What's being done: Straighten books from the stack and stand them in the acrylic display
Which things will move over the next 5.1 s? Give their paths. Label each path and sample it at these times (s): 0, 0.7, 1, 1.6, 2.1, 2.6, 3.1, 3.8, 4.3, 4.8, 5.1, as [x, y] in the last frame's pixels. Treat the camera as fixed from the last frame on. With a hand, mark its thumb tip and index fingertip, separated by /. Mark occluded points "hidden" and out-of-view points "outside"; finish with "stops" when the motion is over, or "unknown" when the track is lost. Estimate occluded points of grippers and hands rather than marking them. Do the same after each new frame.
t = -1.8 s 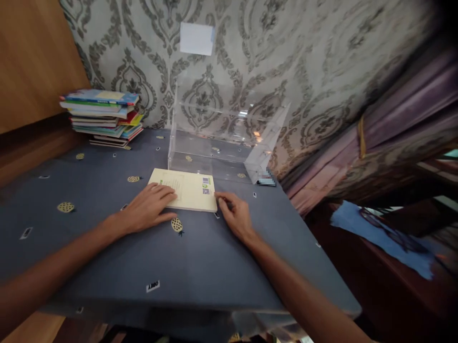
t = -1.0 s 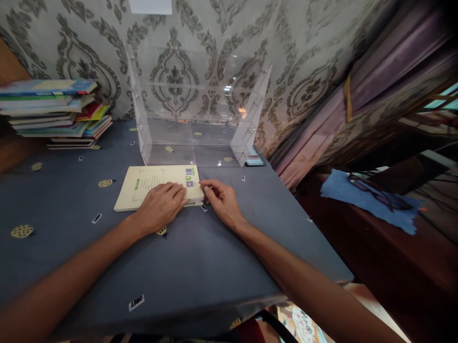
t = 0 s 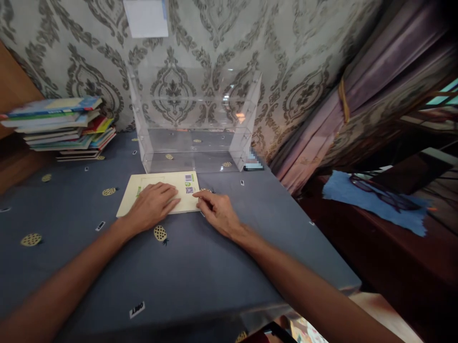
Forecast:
cream and green paperback book: [160, 192] [160, 213] [167, 216] [173, 208] [173, 207] [173, 207] [171, 206] [152, 227] [148, 216] [148, 210] [146, 208]
left hand: [178, 199]/[178, 195] [152, 191]/[153, 185] [155, 195]/[159, 189] [160, 195]/[159, 190] [159, 189]/[160, 189] [184, 178]/[188, 177] [188, 177]/[193, 175] [171, 192]/[182, 190] [168, 185]/[174, 186] [175, 184]/[167, 180] [175, 188]/[169, 183]
right hand: [199, 201]/[190, 198] [207, 194]/[199, 192] [207, 195]/[199, 191] [195, 186]/[188, 180] [195, 184]/[188, 178] [202, 180]/[192, 171] [202, 180]/[194, 169] [187, 197]/[177, 185] [179, 198]/[170, 182] [184, 188]/[181, 168] [184, 181]/[181, 163]

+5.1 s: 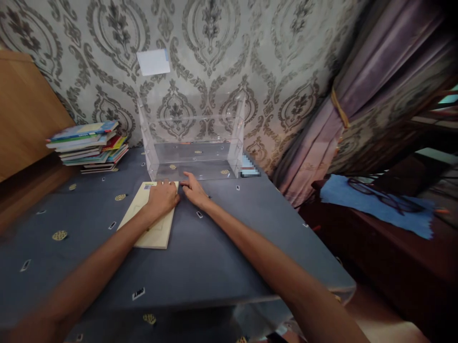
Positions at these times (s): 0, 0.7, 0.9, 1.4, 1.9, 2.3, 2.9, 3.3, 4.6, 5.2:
cream and green paperback book: [152, 212] [151, 212] [152, 212] [151, 212] [149, 211] [149, 211] [147, 210] [149, 211] [158, 203] [153, 202]
left hand: [177, 193]/[172, 189] [175, 191]/[169, 196] [177, 193]/[171, 194] [154, 241]/[165, 213] [155, 241]/[165, 223] [152, 235]/[164, 223] [153, 236]/[165, 226] [143, 204]/[149, 196] [132, 201]/[129, 203] [176, 231]/[179, 205]
right hand: [185, 188]/[182, 172] [184, 190]/[181, 173] [184, 192]/[179, 174] [183, 195]/[174, 182] [182, 201]/[170, 188] [171, 224]/[157, 212] [164, 233]/[150, 230] [159, 247]/[152, 237] [187, 192]/[180, 196] [195, 199]/[186, 186]

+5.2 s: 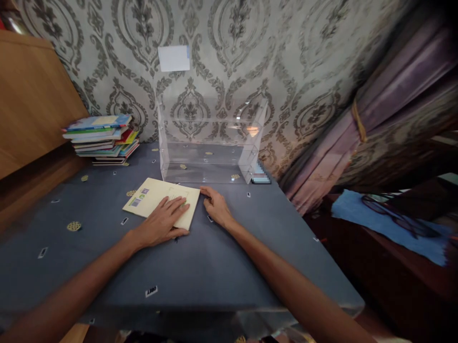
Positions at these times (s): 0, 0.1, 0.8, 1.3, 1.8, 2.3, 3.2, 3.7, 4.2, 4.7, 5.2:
cream and green paperback book: [164, 201] [163, 201] [163, 201] [165, 200] [162, 214] [161, 219] [166, 213] [169, 222] [173, 226] [171, 226] [168, 228]
left hand: [187, 232]/[190, 207] [187, 232]/[191, 207] [188, 232]/[192, 206] [188, 233]/[192, 207] [183, 228]/[180, 231] [172, 231]/[175, 233] [157, 203]/[156, 194] [163, 213]/[166, 199] [184, 218]/[182, 205] [199, 227]/[196, 207] [192, 233]/[191, 215]
right hand: [205, 201]/[197, 188] [205, 203]/[197, 188] [204, 201]/[197, 191] [202, 199]/[199, 188] [194, 208]/[189, 210] [182, 228]/[185, 234] [189, 214]/[185, 217] [190, 217]/[185, 213] [210, 205]/[203, 201] [212, 204]/[206, 195] [209, 206]/[202, 202]

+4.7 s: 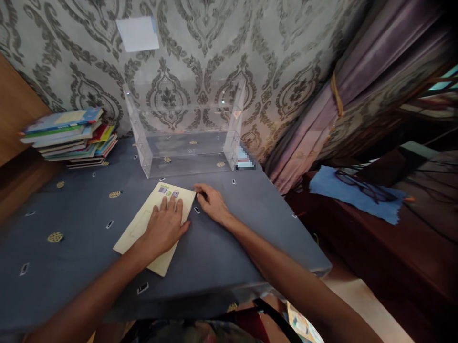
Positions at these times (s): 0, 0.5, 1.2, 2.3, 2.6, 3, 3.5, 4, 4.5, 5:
cream and green paperback book: [159, 223] [155, 226] [156, 264] [169, 194] [177, 203] [179, 209] [180, 210] [179, 212] [179, 210] [181, 206]
left hand: [187, 219]/[182, 201] [180, 227]/[178, 209] [120, 309]/[134, 275] [141, 164]/[152, 168] [156, 183]/[157, 190] [157, 191]/[161, 188] [159, 193]/[163, 191] [159, 192]/[165, 188] [184, 194]/[194, 189] [193, 235]/[214, 237]
right hand: [198, 196]/[192, 187] [195, 198]/[188, 195] [183, 237]/[179, 220] [188, 203]/[183, 207] [193, 204]/[191, 205] [198, 202]/[198, 205] [158, 190]/[154, 185] [196, 185]/[185, 177] [194, 179]/[188, 173] [193, 179]/[186, 173]

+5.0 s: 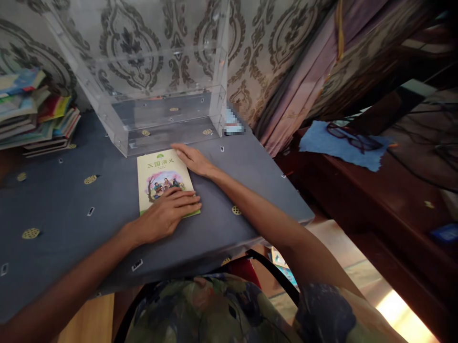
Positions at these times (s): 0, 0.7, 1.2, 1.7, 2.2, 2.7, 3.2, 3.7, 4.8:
left hand: [182, 210]/[204, 208] [146, 231]/[170, 223] [124, 236]/[146, 230] [125, 236]/[143, 232] [129, 195]/[145, 186] [130, 168]/[144, 163] stops
right hand: [176, 152]/[168, 147] [175, 157]/[168, 150] [142, 222]/[131, 205] [168, 242]/[160, 209] [179, 236]/[169, 210] [154, 247]/[149, 221] [135, 194]/[133, 183] [174, 162]/[171, 154] [195, 216]/[181, 203]

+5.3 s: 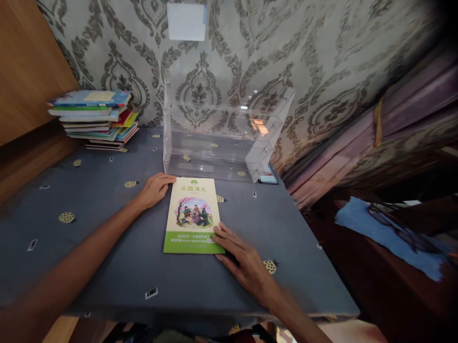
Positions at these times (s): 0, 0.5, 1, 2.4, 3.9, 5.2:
cream and green paperback book: [194, 212] [192, 209] [192, 209] [174, 220] [169, 219] [170, 218]
left hand: [166, 184]/[178, 183] [167, 183]/[177, 181] [167, 183]/[176, 181] [191, 199]/[183, 196] [202, 204]/[196, 203] [172, 210]/[175, 200]
right hand: [220, 254]/[209, 236] [216, 250]/[207, 233] [210, 197]/[202, 191] [195, 211]/[194, 223] [219, 185]/[210, 184] [210, 193]/[204, 197]

